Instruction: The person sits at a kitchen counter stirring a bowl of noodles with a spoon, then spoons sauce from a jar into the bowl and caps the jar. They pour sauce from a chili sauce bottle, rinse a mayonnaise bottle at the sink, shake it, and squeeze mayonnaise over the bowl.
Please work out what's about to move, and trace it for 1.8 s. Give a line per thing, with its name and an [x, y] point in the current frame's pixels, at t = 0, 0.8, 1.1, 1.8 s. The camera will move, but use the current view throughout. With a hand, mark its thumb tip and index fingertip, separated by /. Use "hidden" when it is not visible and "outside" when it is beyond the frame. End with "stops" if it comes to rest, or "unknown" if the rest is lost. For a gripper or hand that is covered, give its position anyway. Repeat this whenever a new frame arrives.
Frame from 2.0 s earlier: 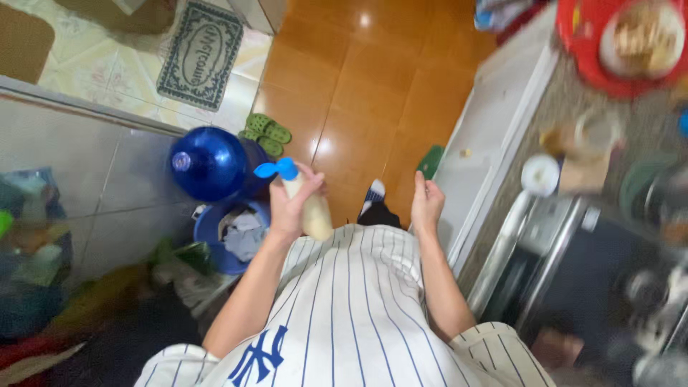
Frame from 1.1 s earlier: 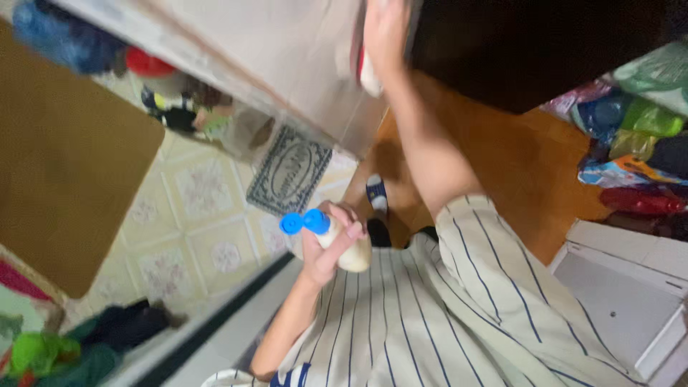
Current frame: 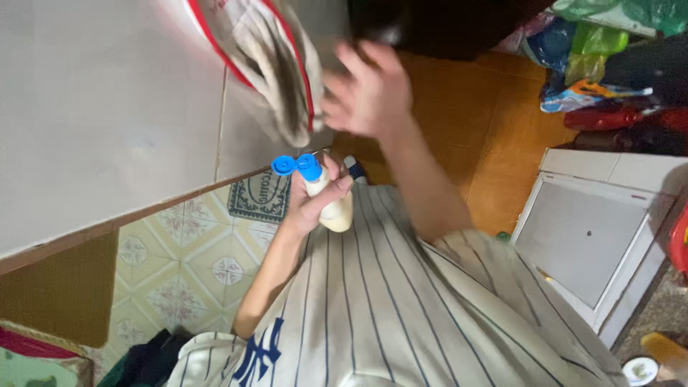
mayonnaise bottle with blue cap: [327, 195] [487, 156] [598, 241] outside
left hand: [346, 185]/[332, 178] [513, 171]/[505, 161] [680, 286]/outside outside
right hand: [356, 51]/[332, 56] [498, 182]/[453, 150] [588, 259]/[573, 230] outside

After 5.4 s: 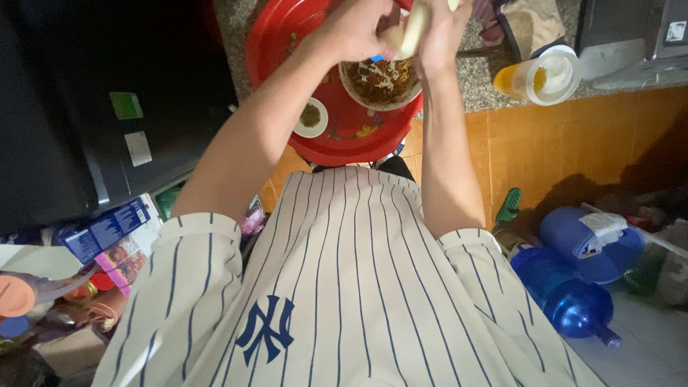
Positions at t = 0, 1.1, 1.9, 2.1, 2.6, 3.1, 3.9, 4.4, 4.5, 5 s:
mayonnaise bottle with blue cap: [413, 28] [464, 18] [471, 32] [466, 23] [416, 84] [338, 117] [344, 161] [347, 170] [345, 170] [354, 168]
left hand: [400, 56]/[400, 29] [306, 108]/[307, 99] [317, 122]/[317, 112] [330, 122]/[330, 114] [397, 129]/[378, 85] [347, 129]/[318, 92] [370, 181]/[357, 137] [369, 195]/[369, 162] [370, 192]/[369, 164] [373, 190]/[370, 166]
right hand: outside outside [541, 7]/outside outside [426, 69]/[413, 65] [329, 113]/[322, 94] [358, 220]/[369, 137] [384, 237]/[372, 148] [421, 233]/[390, 144] [439, 245]/[444, 103]

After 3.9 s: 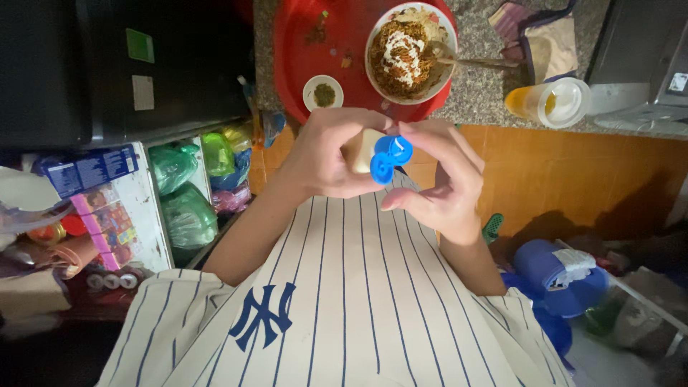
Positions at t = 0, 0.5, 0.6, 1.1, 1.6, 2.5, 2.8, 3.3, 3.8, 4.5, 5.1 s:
mayonnaise bottle with blue cap: [372, 151] [373, 159] [371, 159] [378, 159] [365, 165] [382, 179] [393, 189] [396, 193] [401, 189] [401, 177] [398, 174]
left hand: [392, 175]/[390, 129] [390, 188]/[397, 155] [391, 184]/[395, 157] [393, 183]/[394, 160] [394, 181]/[397, 162] [401, 198]/[403, 185] [404, 216]/[418, 191] [402, 227]/[414, 197] [409, 222]/[419, 196] [407, 210]/[411, 180] [410, 205]/[405, 163]
right hand: [379, 208]/[406, 130] [403, 229]/[403, 142] [441, 230]/[422, 141] [455, 243]/[481, 112] [558, 226]/[509, 109] [537, 108]/[474, 72] [530, 96]/[457, 65] [561, 102]/[476, 59] [576, 109]/[492, 59] [554, 100]/[478, 61] [530, 88]/[469, 55]

